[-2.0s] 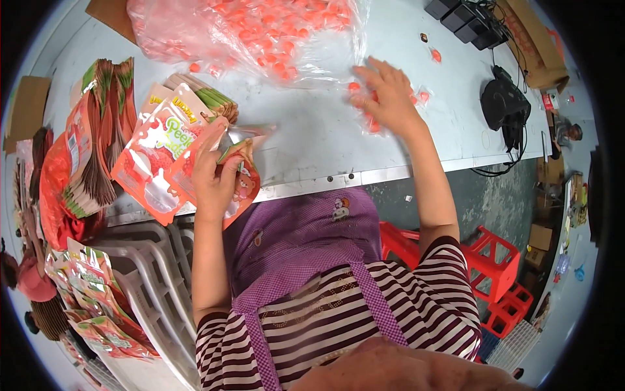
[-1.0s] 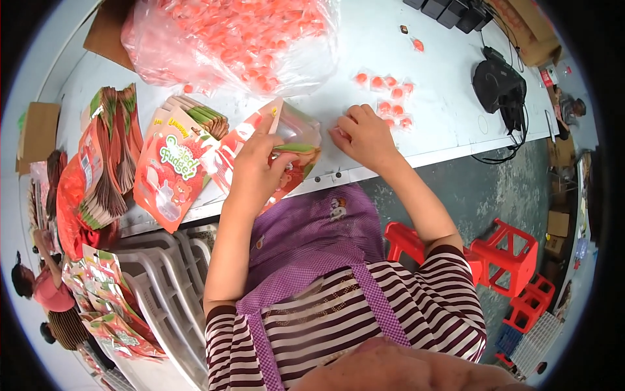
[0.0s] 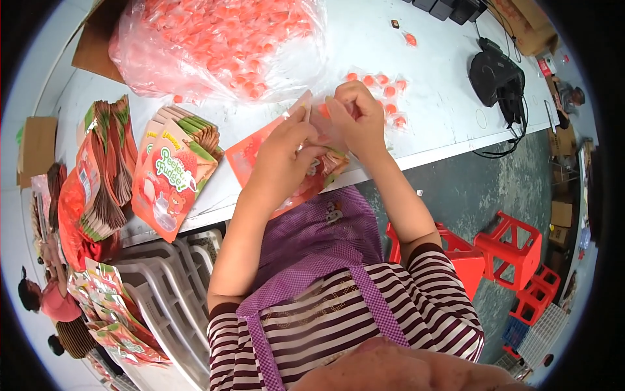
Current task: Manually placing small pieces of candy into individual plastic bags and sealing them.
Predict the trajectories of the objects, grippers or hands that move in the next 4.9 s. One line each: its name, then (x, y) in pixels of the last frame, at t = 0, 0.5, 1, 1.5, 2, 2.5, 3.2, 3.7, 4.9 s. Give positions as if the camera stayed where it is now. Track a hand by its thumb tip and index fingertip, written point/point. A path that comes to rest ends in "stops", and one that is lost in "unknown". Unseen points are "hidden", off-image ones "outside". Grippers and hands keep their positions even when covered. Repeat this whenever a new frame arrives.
red printed candy pouch: (288, 158) (280, 150) (280, 146) (282, 147) (280, 145) (283, 146) (280, 146) (277, 148) (269, 160)
second handful of wrapped pink candies: (394, 103) (394, 103) (394, 103) (394, 103) (382, 108) (369, 112) (367, 118) (327, 129) hidden
left hand: (315, 153)/(312, 143) (315, 149)/(316, 143) (310, 153)/(313, 148) (300, 151)/(298, 146) (282, 150)/(275, 146) (294, 151)/(288, 147) (306, 147)/(303, 143) (313, 149)/(315, 143) (285, 162)/(281, 160)
right hand: (329, 104)/(337, 108) (320, 124)/(324, 121) (315, 120)/(316, 113) (328, 99)/(312, 83) (368, 110)/(383, 72) (360, 129)/(367, 102) (367, 114)/(365, 119) (333, 111)/(330, 106) (291, 180)/(301, 162)

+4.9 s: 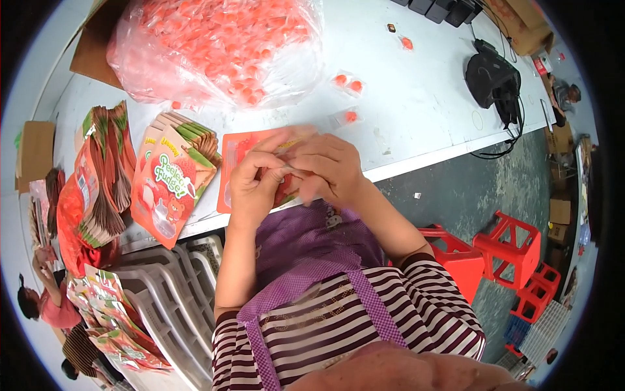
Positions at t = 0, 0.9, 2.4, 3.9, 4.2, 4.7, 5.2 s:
red printed candy pouch: (269, 166) (265, 177) (267, 167) (225, 309) (215, 324) (202, 330) (212, 309)
left hand: (284, 168)/(281, 166) (273, 185)/(267, 184) (274, 166)/(269, 164) (257, 315)/(183, 300) (216, 320)/(191, 313) (198, 349)/(195, 334) (218, 328)/(201, 318)
right hand: (292, 185)/(301, 168) (285, 226)/(290, 198) (289, 138)/(286, 135) (226, 300)/(218, 299) (211, 320)/(205, 321) (209, 324)/(161, 317) (205, 288)/(202, 284)

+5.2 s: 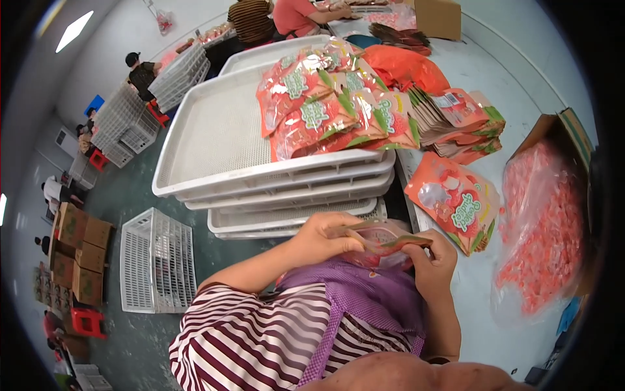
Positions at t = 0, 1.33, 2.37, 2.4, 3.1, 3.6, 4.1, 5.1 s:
red printed candy pouch: (379, 244) (378, 251) (380, 250) (375, 250) (384, 244) (388, 247) (384, 237) (363, 215)
left hand: (357, 244)/(364, 227) (357, 247)/(362, 240) (352, 246)/(356, 234) (350, 243)/(353, 233) (357, 225)/(358, 215) (379, 245)/(376, 238) (367, 234)/(367, 225) (330, 252)/(352, 236)
right hand: (405, 246)/(407, 243) (398, 258)/(397, 251) (395, 258)/(400, 252) (396, 257)/(400, 251) (406, 242)/(410, 239) (394, 256)/(398, 248) (409, 246)/(409, 246) (432, 208)/(417, 195)

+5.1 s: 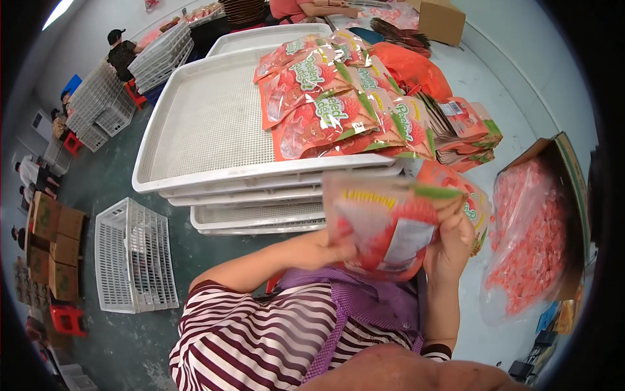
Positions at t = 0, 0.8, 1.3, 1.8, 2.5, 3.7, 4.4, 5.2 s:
red printed candy pouch: (385, 225) (288, 40) hidden hidden hidden hidden hidden hidden
red printed candy pouch: hidden hidden hidden (442, 205) (433, 225) (431, 243) (417, 238) (428, 252)
fanned stack of red pouches: (461, 200) (461, 200) (461, 200) (449, 204) (454, 209) stops
left hand: (349, 261)/(366, 243) (282, 53)/(277, 48) (280, 46)/(281, 56) (260, 26)/(292, 20) (428, 268)/(440, 250) (422, 269)/(435, 251) (409, 276)/(429, 262) (411, 274)/(425, 270)
right hand: (455, 224)/(438, 208) (441, 264)/(432, 258) (431, 263)/(423, 259) (458, 236)/(482, 234) (438, 266)/(438, 268) (421, 278)/(425, 286) (411, 281)/(421, 271) (428, 287)/(435, 275)

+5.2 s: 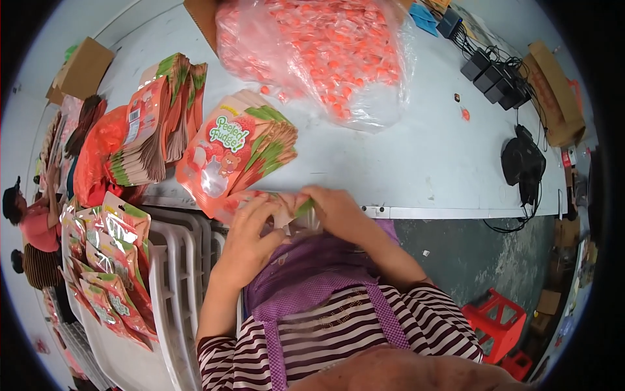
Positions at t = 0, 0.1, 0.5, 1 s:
red printed candy pouch: (266, 210) (267, 211) (264, 199) (276, 195)
left hand: (284, 245)/(282, 230) (289, 243)/(286, 229) (290, 222)/(290, 208) (287, 222)/(285, 216)
right hand: (314, 207)/(301, 196) (316, 196)/(306, 186) (304, 207)/(306, 200) (318, 196)/(312, 185)

